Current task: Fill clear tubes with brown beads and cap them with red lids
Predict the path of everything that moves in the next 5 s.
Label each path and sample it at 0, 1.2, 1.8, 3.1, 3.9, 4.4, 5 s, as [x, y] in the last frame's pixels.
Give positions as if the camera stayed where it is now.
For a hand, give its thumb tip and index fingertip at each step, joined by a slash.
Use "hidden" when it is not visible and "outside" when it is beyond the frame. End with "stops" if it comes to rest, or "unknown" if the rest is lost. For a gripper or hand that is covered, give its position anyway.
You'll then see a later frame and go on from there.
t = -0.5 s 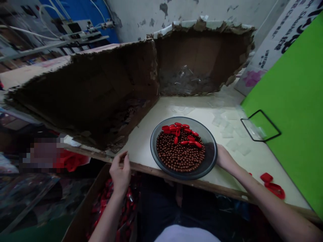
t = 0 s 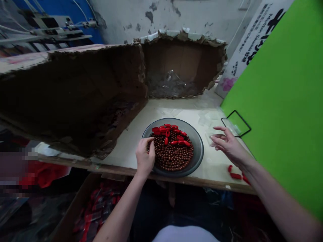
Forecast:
clear plastic tube: [212, 139] [161, 145] [167, 138] [153, 137] [165, 144] [165, 146] [168, 146]
red plastic lid: hidden hidden hidden [169, 132] [165, 135] [167, 137] [171, 140]
left hand: [153, 142]/[155, 140] [149, 145]/[153, 138] [170, 146]/[169, 136] [153, 142]/[152, 134] [166, 142]/[166, 138] [167, 143]/[169, 138] [170, 144]/[171, 138]
right hand: [210, 138]/[211, 132] [163, 149]/[162, 146] [177, 139]/[172, 130] [166, 130]/[170, 132] [175, 142]/[168, 130] [179, 141]/[171, 130] [181, 146]/[173, 137]

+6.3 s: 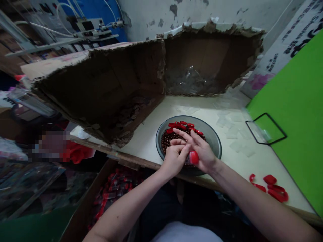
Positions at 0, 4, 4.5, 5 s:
clear plastic tube: hidden [175, 142] [184, 133] [172, 135]
left hand: [190, 146]/[187, 159] [112, 178]/[110, 177] [185, 142]/[184, 132] [171, 141]/[170, 135]
right hand: [192, 130]/[175, 131] [175, 146]/[176, 142] [187, 140]/[183, 127] [192, 138]/[190, 137]

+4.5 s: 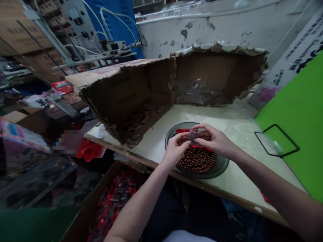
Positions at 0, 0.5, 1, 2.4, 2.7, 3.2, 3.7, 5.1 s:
clear plastic tube: [193, 135] [182, 137] [176, 136] [196, 144] [196, 147] [199, 151] [201, 153] hidden
red plastic lid: hidden hidden [201, 138] [200, 138] [201, 141] [205, 144] [207, 147] hidden
left hand: [194, 143]/[193, 135] [181, 142]/[179, 137] [176, 136]/[172, 135] [199, 145]/[200, 138] [200, 147]/[201, 140] [203, 149]/[204, 146] [202, 147]/[201, 149] [114, 192]/[113, 192]
right hand: [196, 141]/[192, 130] [200, 141]/[198, 141] [202, 144]/[200, 147] [205, 141]/[199, 134] [206, 147]/[201, 134] [210, 137]/[200, 137] [200, 127]/[195, 130] [252, 145]/[255, 148]

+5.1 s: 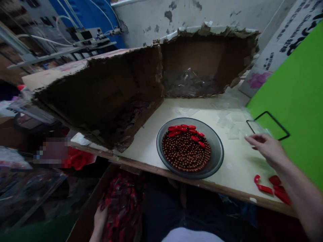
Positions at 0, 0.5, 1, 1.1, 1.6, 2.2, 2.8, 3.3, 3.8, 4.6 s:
clear plastic tube: [249, 138] [213, 140] [175, 141] [176, 141] [180, 137] [177, 141] [185, 144] [185, 143] [189, 145] [187, 150]
red plastic lid: hidden hidden hidden hidden [195, 139] [203, 133] [191, 139] [190, 138] [193, 139] [190, 143]
left hand: [109, 199]/[108, 199] [125, 168]/[125, 163] [143, 156]/[144, 150] [160, 150]/[159, 140] [180, 144]/[178, 132] [179, 144]/[176, 142] [185, 144]/[186, 139] [186, 142]/[187, 138] [187, 143]/[190, 139] [189, 145]/[189, 147]
right hand: [245, 136]/[247, 138] [185, 143]/[184, 146] [177, 144]/[176, 140] [179, 143]/[177, 138] [196, 137]/[192, 136] [198, 138]/[195, 133] [196, 142]/[186, 131] [193, 142]/[186, 131] [199, 142]/[191, 130] [196, 147]/[193, 133]

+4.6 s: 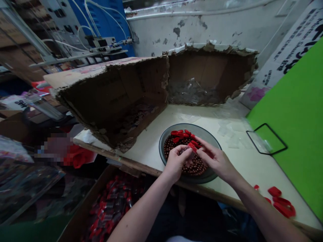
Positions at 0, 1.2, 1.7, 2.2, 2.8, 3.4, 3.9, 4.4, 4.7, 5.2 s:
clear plastic tube: [189, 154] [199, 162] [126, 163] hidden hidden hidden hidden hidden hidden hidden
red plastic lid: [193, 147] [205, 161] [129, 155] hidden hidden hidden hidden hidden hidden hidden
clear plastic tube: hidden hidden hidden [233, 140] [188, 155] [181, 146] [186, 143] [188, 142] [189, 144] [185, 141]
left hand: [192, 149]/[191, 151] [203, 154]/[203, 165] [126, 156]/[126, 160] unknown
right hand: [198, 151]/[195, 138] [200, 134]/[185, 133] [228, 138]/[226, 136] [231, 139]/[229, 138] [191, 155]/[191, 156] [183, 150]/[180, 145] [193, 147]/[190, 139] [197, 144]/[191, 133] [198, 147]/[192, 142] [195, 145]/[192, 145]

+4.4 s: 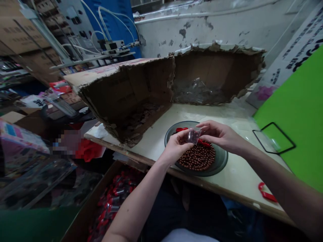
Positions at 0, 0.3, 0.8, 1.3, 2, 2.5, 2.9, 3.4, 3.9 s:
clear plastic tube: [193, 136] [194, 137] [191, 135] [180, 134] [187, 136] [191, 139] [191, 140] [189, 141] [198, 148]
red plastic lid: hidden hidden hidden [198, 138] [200, 133] [196, 134] [195, 135] [194, 137] [205, 145]
left hand: [197, 146]/[196, 131] [198, 146]/[195, 130] [194, 143]/[193, 130] [181, 133]/[181, 134] [189, 138]/[191, 136] [194, 139]/[194, 137] [194, 140]/[195, 138] [195, 140]/[195, 140] [204, 148]/[203, 149]
right hand: [202, 137]/[197, 128] [202, 143]/[197, 138] [199, 142]/[197, 142] [200, 142]/[200, 139] [204, 137]/[199, 132] [202, 138]/[195, 130] [202, 142]/[196, 130] [200, 144]/[194, 132] [202, 126]/[194, 124]

